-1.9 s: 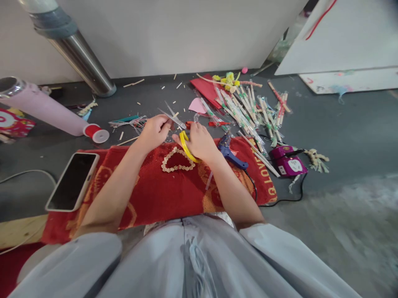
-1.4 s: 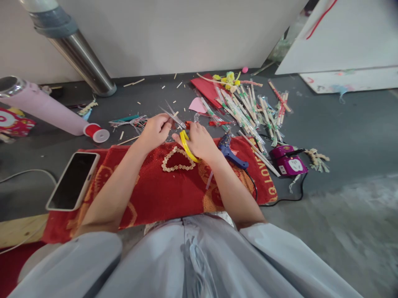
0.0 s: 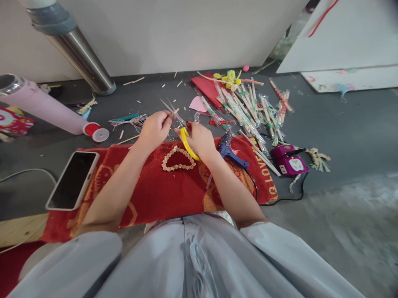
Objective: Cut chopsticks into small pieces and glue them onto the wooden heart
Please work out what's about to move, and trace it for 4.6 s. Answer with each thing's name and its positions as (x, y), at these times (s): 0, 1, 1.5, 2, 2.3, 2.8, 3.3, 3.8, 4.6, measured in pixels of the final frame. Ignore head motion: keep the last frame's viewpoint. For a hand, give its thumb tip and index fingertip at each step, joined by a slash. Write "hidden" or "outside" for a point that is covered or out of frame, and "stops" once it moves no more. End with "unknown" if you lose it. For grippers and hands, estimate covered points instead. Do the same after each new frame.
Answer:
left hand: (170, 119)/(173, 123) (169, 121)/(173, 123) (172, 120)/(174, 128) (172, 120)/(173, 131) (172, 120)/(173, 129) (173, 120)/(174, 125) (173, 123)/(172, 132) stops

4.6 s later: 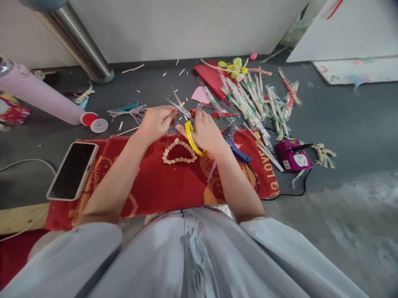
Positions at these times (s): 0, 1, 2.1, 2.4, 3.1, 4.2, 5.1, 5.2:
wooden chopstick: (173, 112) (171, 111) (163, 123) (163, 123) (170, 111) (170, 112) (162, 124) (161, 124)

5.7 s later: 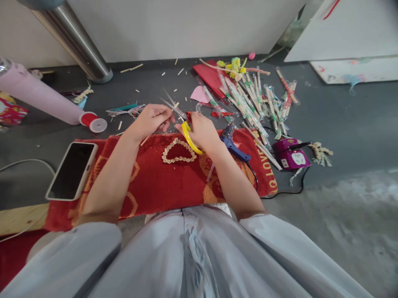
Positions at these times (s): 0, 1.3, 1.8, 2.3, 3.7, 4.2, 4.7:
yellow and red scissors: (186, 122) (191, 118) (196, 112) (195, 111) (192, 115) stops
wooden chopstick: (160, 123) (153, 100) (124, 123) (121, 126) (137, 142) (140, 143) (140, 143)
left hand: (176, 112)/(172, 123) (158, 96)/(158, 108) (163, 103)/(156, 117) (159, 106)/(150, 119) (149, 136)/(154, 127) (151, 134)/(156, 130) (152, 136)/(157, 132)
right hand: (173, 124)/(187, 121) (179, 121)/(195, 117) (184, 112)/(196, 117) (184, 112)/(195, 118) (181, 119)/(194, 118) stops

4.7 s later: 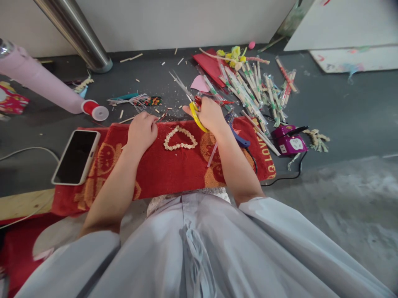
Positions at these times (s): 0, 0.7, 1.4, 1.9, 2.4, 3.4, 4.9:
yellow and red scissors: (193, 103) (185, 110) (186, 91) (190, 81) (179, 75) stops
right hand: (183, 105)/(197, 107) (184, 114)/(195, 112) (195, 96)/(198, 91) (198, 88)/(204, 82) (189, 97)/(186, 92) (187, 96)/(184, 98) (166, 69)/(164, 67)

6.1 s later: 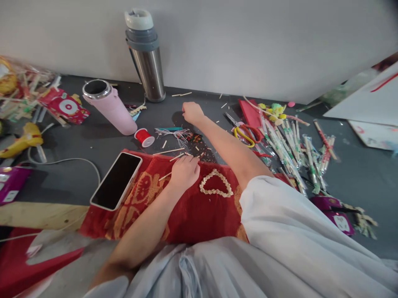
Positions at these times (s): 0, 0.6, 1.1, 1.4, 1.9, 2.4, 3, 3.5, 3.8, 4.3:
right hand: (185, 113)/(183, 112) (209, 117)/(203, 115) (215, 129)/(211, 128) (228, 119)/(223, 118) (219, 124)/(218, 125) (229, 128)/(229, 127) (225, 131)/(224, 131) unknown

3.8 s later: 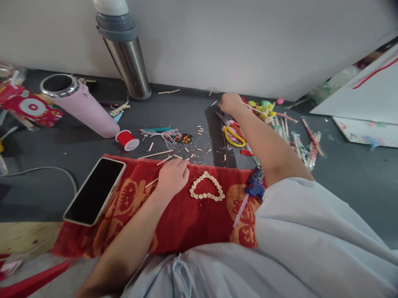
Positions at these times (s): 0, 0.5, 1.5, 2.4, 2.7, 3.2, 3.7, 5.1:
left hand: (183, 167)/(187, 166) (183, 167)/(187, 166) (184, 167)/(187, 165) (191, 177)/(190, 182) stops
right hand: (221, 105)/(223, 104) (215, 102)/(216, 105) (214, 144)/(210, 144) (212, 152)/(212, 151) (206, 149)/(204, 149) (190, 147)/(190, 147) unknown

